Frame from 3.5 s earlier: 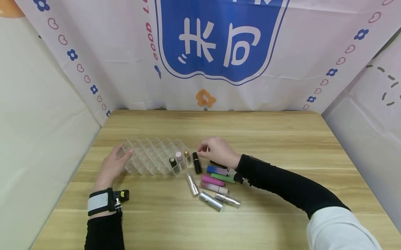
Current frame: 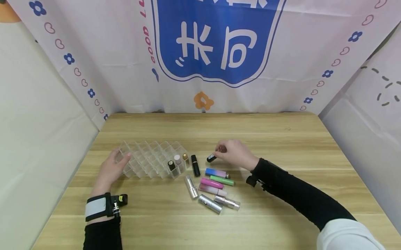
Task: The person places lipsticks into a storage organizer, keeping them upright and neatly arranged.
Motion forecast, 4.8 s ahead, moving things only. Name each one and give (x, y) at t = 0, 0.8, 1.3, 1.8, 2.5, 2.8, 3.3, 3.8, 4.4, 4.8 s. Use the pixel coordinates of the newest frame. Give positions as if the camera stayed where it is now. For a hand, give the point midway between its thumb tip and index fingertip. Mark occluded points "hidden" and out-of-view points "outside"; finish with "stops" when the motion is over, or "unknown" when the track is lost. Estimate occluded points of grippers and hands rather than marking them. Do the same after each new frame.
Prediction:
black lipstick with white label: (214, 156) (208, 149) (201, 147) (194, 143) (185, 143) (184, 144) (183, 146) (181, 147) stops
right hand: (209, 154) (202, 146) (193, 144) (186, 139) (177, 139) (176, 141) (174, 145) (171, 148) stops

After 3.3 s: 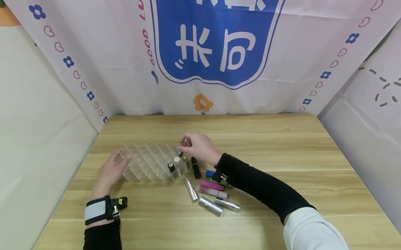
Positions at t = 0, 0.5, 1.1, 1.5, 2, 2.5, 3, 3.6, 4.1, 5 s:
right hand: (174, 147) (171, 150) (171, 151) (171, 152) (171, 152) (171, 152) (175, 150) (187, 156) (190, 167) (192, 173)

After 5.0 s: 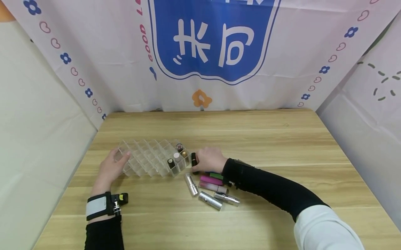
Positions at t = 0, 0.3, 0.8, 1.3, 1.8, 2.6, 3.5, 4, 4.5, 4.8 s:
black lipstick with gold band: (194, 162) (194, 161) (194, 161) (194, 159) (195, 157) (195, 148) (192, 139) (184, 138) (179, 140) (175, 144)
right hand: (191, 169) (191, 169) (191, 169) (192, 166) (193, 162) (188, 146) (183, 135) (176, 133) (171, 136) (167, 139)

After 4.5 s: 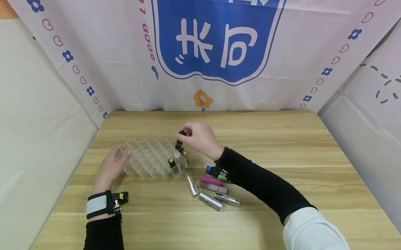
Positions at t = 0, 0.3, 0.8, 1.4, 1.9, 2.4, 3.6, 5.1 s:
black lipstick with gold band: (180, 140) (176, 144) (176, 145) (175, 148) (174, 149) (175, 150) (174, 151) (173, 153)
right hand: (173, 135) (169, 139) (168, 142) (166, 145) (166, 147) stops

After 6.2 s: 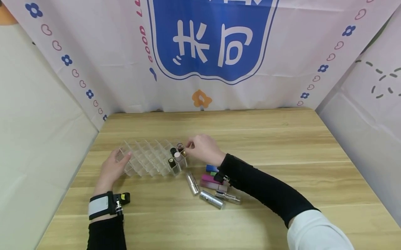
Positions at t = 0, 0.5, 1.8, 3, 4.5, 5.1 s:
right hand: (180, 149) (188, 149) (210, 162) (217, 171) (217, 167) (211, 164)

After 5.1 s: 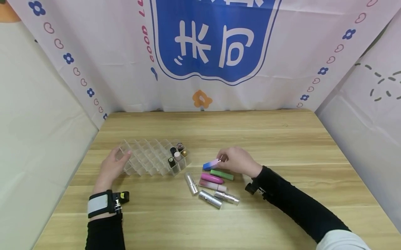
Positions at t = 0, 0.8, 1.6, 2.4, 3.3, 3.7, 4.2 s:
blue and pink gradient lipstick: (213, 163) (207, 159) (199, 148) (190, 146) (177, 145) (171, 147) (168, 150)
slim green lipstick tube: (222, 175) hidden hidden (235, 140) (245, 127) (250, 123) (255, 118)
right hand: (211, 164) (201, 158) (193, 146) (183, 142) (170, 142) (164, 143) (162, 147)

